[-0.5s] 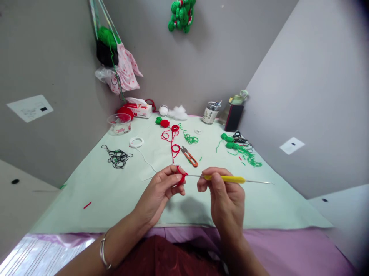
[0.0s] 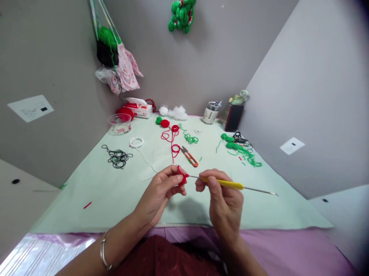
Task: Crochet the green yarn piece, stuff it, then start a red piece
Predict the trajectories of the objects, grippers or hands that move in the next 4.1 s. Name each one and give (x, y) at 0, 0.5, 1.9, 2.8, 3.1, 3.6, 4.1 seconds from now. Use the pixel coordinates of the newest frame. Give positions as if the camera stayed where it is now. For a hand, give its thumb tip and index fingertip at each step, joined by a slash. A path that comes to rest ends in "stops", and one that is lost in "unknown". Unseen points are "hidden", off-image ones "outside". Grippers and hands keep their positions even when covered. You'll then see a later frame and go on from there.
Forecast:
yellow-handled crochet hook: (227, 184) (207, 192) (189, 141) (181, 143) (180, 143) (180, 148) (180, 145)
small red crochet piece: (183, 179) (183, 178) (173, 140) (167, 144) (167, 146) (168, 151) (168, 148)
left hand: (185, 175)/(187, 176) (188, 177)/(183, 162) (174, 138)/(174, 133) (169, 143)/(171, 145) (167, 146)/(171, 147) (167, 149)/(173, 149) (169, 144)/(168, 145)
right hand: (209, 176)/(200, 177) (186, 180)/(185, 178) (177, 134)/(174, 137) (167, 143)/(168, 143) (166, 143)/(166, 143) (168, 147)/(167, 150) (169, 143)/(168, 147)

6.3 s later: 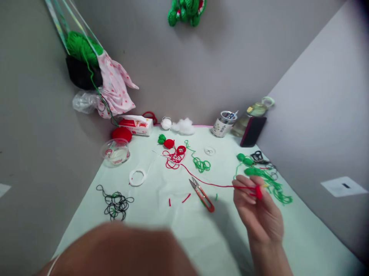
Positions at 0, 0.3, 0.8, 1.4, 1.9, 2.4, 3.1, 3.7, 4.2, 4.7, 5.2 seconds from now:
yellow-handled crochet hook: (262, 186) (267, 187) (182, 184) (201, 194) (203, 191) (197, 191) (201, 189) (203, 185) (211, 187) (227, 192) (234, 247)
small red crochet piece: (259, 192) (253, 193) (168, 202) (193, 215) (194, 209) (189, 212) (184, 205) (190, 205) (194, 204) (200, 195) (205, 194)
coil of white yarn: (137, 178) (141, 177) (151, 179) (162, 192) (145, 177) (166, 193) (177, 187) (144, 176) (145, 177) stops
right hand: (259, 187)/(263, 184) (257, 188)/(258, 187) (169, 195)/(170, 194) (190, 209)/(190, 207) (192, 203)/(191, 202) (186, 206)/(185, 205) (182, 200)/(184, 201) (187, 198)/(188, 198) (193, 198)/(194, 197) (201, 189)/(201, 189) (211, 199)/(203, 197)

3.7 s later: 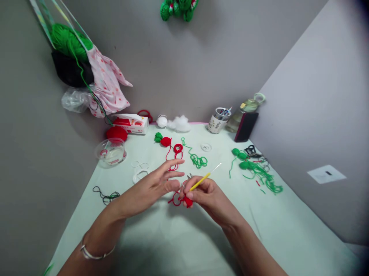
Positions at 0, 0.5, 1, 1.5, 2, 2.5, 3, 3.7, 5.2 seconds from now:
yellow-handled crochet hook: (200, 182) (208, 183) (223, 186) (232, 237) (229, 193) (217, 223) (232, 187) (231, 203) (234, 186)
small red crochet piece: (188, 202) (192, 200) (198, 191) (203, 190) (195, 186) (193, 184) (192, 186) (196, 187) (198, 189)
coil of white yarn: (141, 176) (143, 178) (143, 177) (148, 175) (149, 176) (148, 175) (148, 175) (149, 175) (154, 176)
left hand: (181, 178)/(185, 160) (188, 177)/(196, 179) (190, 174)/(190, 165) (204, 189)/(204, 170) (197, 180)/(199, 165) (199, 182)/(194, 164) (195, 179)/(196, 164) (198, 181)/(198, 166) (206, 191)/(202, 170)
right hand: (185, 195)/(186, 195) (191, 194)/(192, 193) (198, 186)/(199, 186) (208, 194)/(201, 192) (207, 186)/(204, 184) (200, 193)/(193, 184) (213, 182)/(208, 180) (210, 188)/(202, 181) (213, 182)/(206, 181)

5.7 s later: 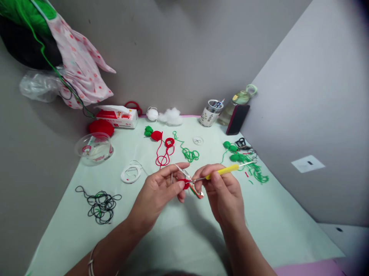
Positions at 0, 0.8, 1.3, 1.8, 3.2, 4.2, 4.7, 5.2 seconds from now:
yellow-handled crochet hook: (224, 171) (228, 215) (232, 183) (235, 188) (237, 198) (229, 177) (235, 188) (239, 202)
left hand: (188, 181)/(189, 165) (191, 181)/(189, 164) (188, 180)/(187, 163) (189, 179)/(186, 162) (186, 181)/(185, 167) (184, 177)/(186, 165) (187, 180)/(185, 166) (181, 183)/(184, 173)
right hand: (213, 172)/(203, 176) (200, 193)/(189, 188) (211, 180)/(201, 178) (213, 182)/(203, 179) (207, 189)/(198, 186) (214, 176)/(203, 176) (213, 183)/(202, 179) (209, 191)/(200, 187)

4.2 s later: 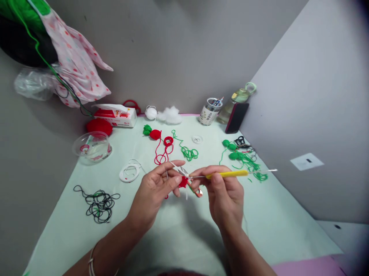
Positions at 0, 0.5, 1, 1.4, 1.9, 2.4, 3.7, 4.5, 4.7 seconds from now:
yellow-handled crochet hook: (228, 174) (235, 185) (239, 199) (237, 194) (226, 171) (229, 176) (231, 185) (229, 210) (213, 231)
left hand: (183, 174)/(185, 163) (186, 178)/(184, 163) (180, 180)/(183, 170) (185, 179)/(184, 164) (184, 175)/(185, 165) (185, 177)/(185, 164) (185, 177)/(182, 160) (184, 177)/(182, 164) (187, 176)/(179, 156)
right hand: (213, 174)/(203, 174) (213, 180)/(202, 176) (209, 189)/(199, 184) (209, 185)/(199, 182) (214, 170)/(204, 171) (213, 175)/(202, 174) (209, 180)/(199, 176) (198, 192)/(187, 189) (194, 195)/(184, 188)

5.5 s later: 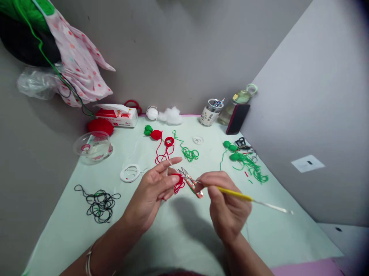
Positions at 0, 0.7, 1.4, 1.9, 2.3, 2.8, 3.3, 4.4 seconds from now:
yellow-handled crochet hook: (234, 193) (215, 200) (220, 181) (221, 182) (223, 171) (236, 186) (236, 191) (224, 174)
small red crochet piece: (179, 182) (183, 180) (186, 182) (188, 184) (187, 183) (186, 181) (186, 181) (190, 181)
left hand: (184, 175)/(183, 160) (189, 178)/(190, 162) (191, 182)/(191, 166) (190, 179)/(189, 162) (186, 177)/(189, 165) (184, 176)/(186, 163) (185, 177)/(186, 163) (189, 181)/(189, 165)
right hand: (207, 186)/(199, 181) (193, 186)/(186, 178) (204, 179)/(196, 179) (202, 177)/(195, 177) (214, 170)/(204, 175) (214, 182)/(204, 180) (212, 185)/(202, 182) (211, 172)/(203, 174)

